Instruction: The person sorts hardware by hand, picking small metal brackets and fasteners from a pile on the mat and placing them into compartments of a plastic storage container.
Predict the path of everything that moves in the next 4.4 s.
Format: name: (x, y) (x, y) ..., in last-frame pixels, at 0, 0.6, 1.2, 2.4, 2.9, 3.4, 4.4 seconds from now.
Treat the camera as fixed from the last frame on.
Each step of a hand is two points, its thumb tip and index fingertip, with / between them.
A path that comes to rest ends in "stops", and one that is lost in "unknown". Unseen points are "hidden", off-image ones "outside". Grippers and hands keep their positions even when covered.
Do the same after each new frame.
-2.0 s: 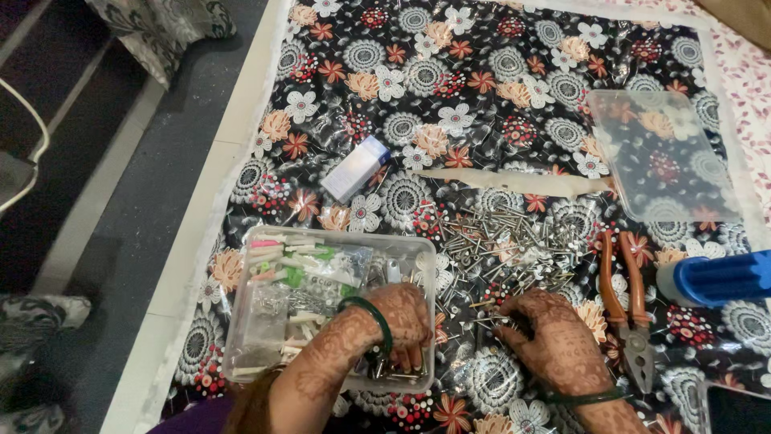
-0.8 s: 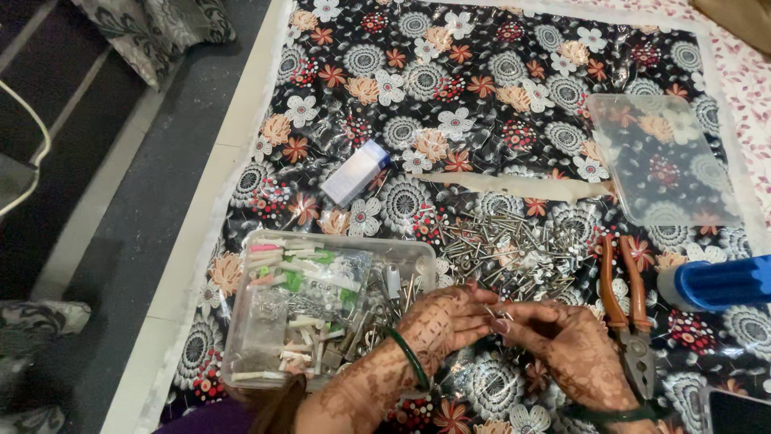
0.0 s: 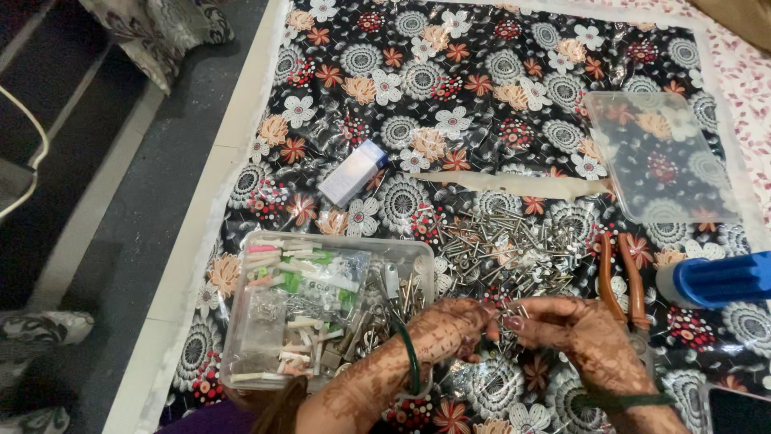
bunch of metal screws: (507, 313) (517, 300) (473, 320) (469, 322) (462, 309) (437, 298) (442, 303)
left hand: (487, 312)/(494, 326) (478, 300)/(489, 295) (456, 272)/(503, 294) (457, 279)/(489, 301) (450, 272)/(480, 291) (429, 258)/(448, 281) (436, 269)/(462, 283)
right hand: (521, 325)/(517, 314) (527, 314)/(530, 303) (499, 321)/(505, 304) (510, 311)/(511, 299) (562, 286)/(561, 274) (492, 341)/(499, 323) (495, 341)/(492, 325)

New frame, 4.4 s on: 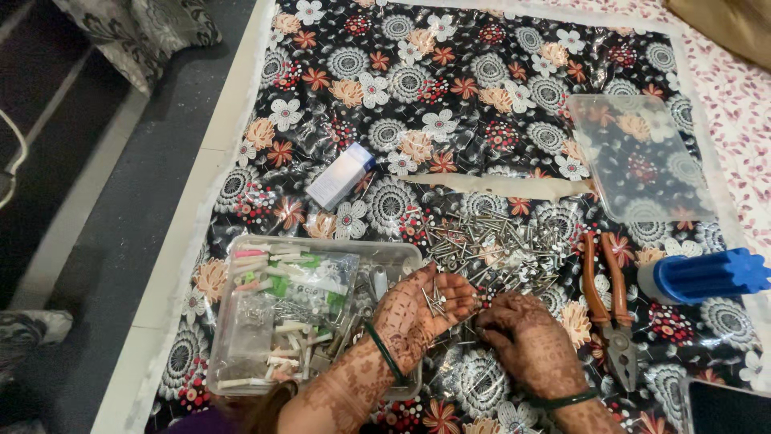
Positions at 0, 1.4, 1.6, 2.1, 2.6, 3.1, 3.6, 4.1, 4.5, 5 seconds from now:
bunch of metal screws: (434, 301) (449, 308) (435, 298) (431, 290) (439, 298) (439, 301) (453, 311) (424, 282) (431, 289) (424, 285)
left hand: (428, 268)/(453, 281) (438, 277)/(455, 287) (430, 264)/(452, 277) (423, 260)/(446, 271) (431, 268)/(446, 273) (432, 270)/(454, 285) (446, 279)/(461, 289) (409, 255)/(424, 257) (417, 259)/(433, 264) (410, 258)/(425, 261)
right hand: (487, 337)/(484, 323) (497, 304)/(498, 289) (469, 335)/(482, 322) (470, 344)/(474, 315) (505, 303)/(499, 289) (484, 334)/(482, 322) (492, 312)/(495, 293) (452, 345)/(456, 329) (491, 307)/(490, 301) (454, 351)/(465, 327)

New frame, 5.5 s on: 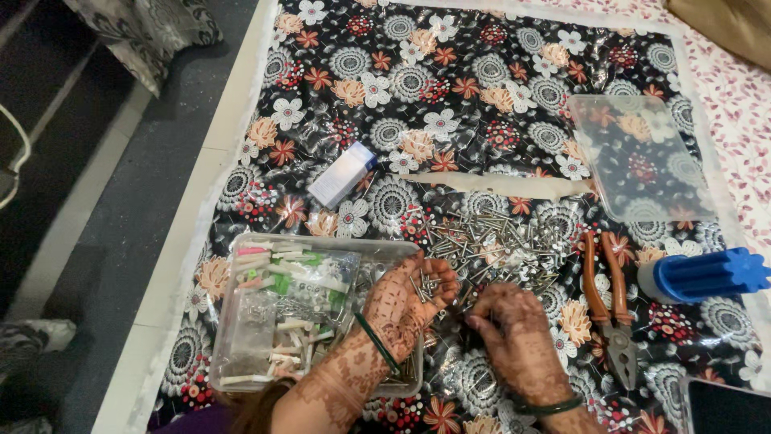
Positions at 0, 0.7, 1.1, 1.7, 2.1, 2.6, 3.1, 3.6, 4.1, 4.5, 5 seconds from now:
bunch of metal screws: (425, 286) (453, 316) (422, 282) (430, 285) (453, 308) (454, 312) (452, 309) hidden hidden hidden hidden
left hand: (411, 259)/(424, 260) (447, 278)/(458, 290) (405, 255)/(415, 253) (416, 254)/(433, 261) (438, 278)/(450, 281) (439, 282)/(450, 282) (441, 273)/(453, 283) (422, 324)/(408, 331) (413, 316)/(416, 319) (427, 304)/(431, 326) (425, 339)/(423, 333)
right hand: (471, 320)/(476, 315) (510, 296)/(509, 282) (477, 330)/(480, 289) (493, 311)/(496, 308) (478, 318)/(483, 310) (483, 323)/(483, 297) (518, 301)/(523, 277) (521, 298)/(523, 282) (620, 309)/(628, 296) (645, 348)/(656, 333) (655, 381)/(670, 362)

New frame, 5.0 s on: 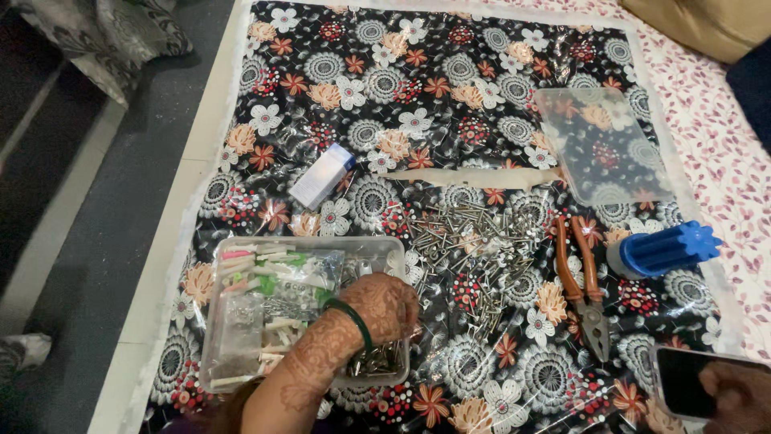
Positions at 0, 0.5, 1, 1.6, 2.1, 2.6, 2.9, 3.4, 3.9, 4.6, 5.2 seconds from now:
bunch of metal screws: hidden hidden hidden hidden hidden hidden (471, 296) (421, 312) (425, 311) (421, 303) (408, 290)
left hand: (408, 331)/(407, 326) (395, 336)/(397, 334) (390, 358)/(379, 328) (389, 325)/(370, 305) (397, 334)/(385, 327) (444, 308)/(441, 309) (448, 297)/(457, 289) (421, 265)/(433, 281) (429, 282)/(449, 287) (423, 275)/(437, 282) (406, 258)/(424, 268)
right hand: (620, 352)/(633, 334) (589, 419)/(595, 390) (489, 342)/(498, 301) (485, 341)/(493, 296) (508, 330)/(517, 300) (481, 325)/(494, 314) (483, 300)/(487, 297) (472, 324)/(476, 299) (480, 293)/(481, 286) (476, 314)/(479, 305) (461, 303)/(472, 294)

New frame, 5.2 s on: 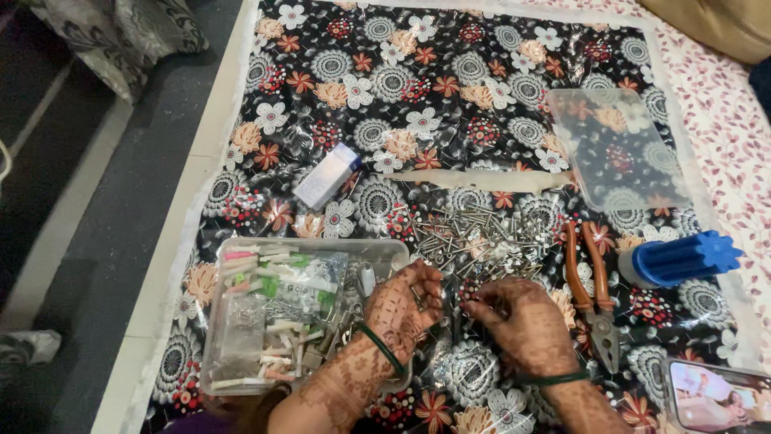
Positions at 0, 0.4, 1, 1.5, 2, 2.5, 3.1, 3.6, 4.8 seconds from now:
bunch of metal screws: (417, 297) (413, 295) (433, 305) (407, 288) (442, 315) (435, 306) (413, 315) (431, 336) (434, 340)
left hand: (415, 263)/(433, 274) (411, 260)/(427, 270) (422, 272)/(446, 285) (401, 250)/(417, 264) (436, 275)/(452, 289) (430, 273)/(448, 286) (403, 283)/(423, 290) (422, 309)/(438, 309) (423, 308)/(432, 309)
right hand: (470, 310)/(482, 301) (469, 315)/(479, 316) (490, 285)/(491, 263) (448, 326)/(453, 319) (473, 307)/(470, 290) (491, 386)/(498, 354) (475, 347)/(481, 337) (500, 316)/(496, 318) (506, 355)/(509, 306)

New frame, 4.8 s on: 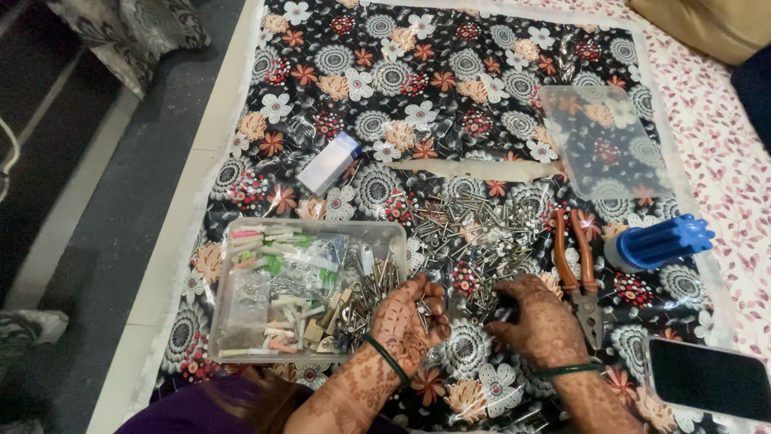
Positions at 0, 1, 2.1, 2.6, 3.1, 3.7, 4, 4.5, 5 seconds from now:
bunch of metal screws: (423, 313) (432, 318) (437, 323) (434, 323) (436, 327) (434, 322) (438, 320) stops
left hand: (413, 284)/(421, 285) (422, 290)/(441, 295) (435, 294)/(447, 302) (427, 294)/(444, 304) (430, 299)/(443, 304) (432, 296)/(446, 299) stops
right hand: (490, 328)/(494, 282) (502, 297)/(501, 298) (483, 307)/(486, 297) (480, 312)/(483, 298) (485, 307)/(484, 285) (488, 309)/(487, 294) (501, 291)/(498, 284) (484, 301)/(488, 290) (480, 302)/(484, 291)

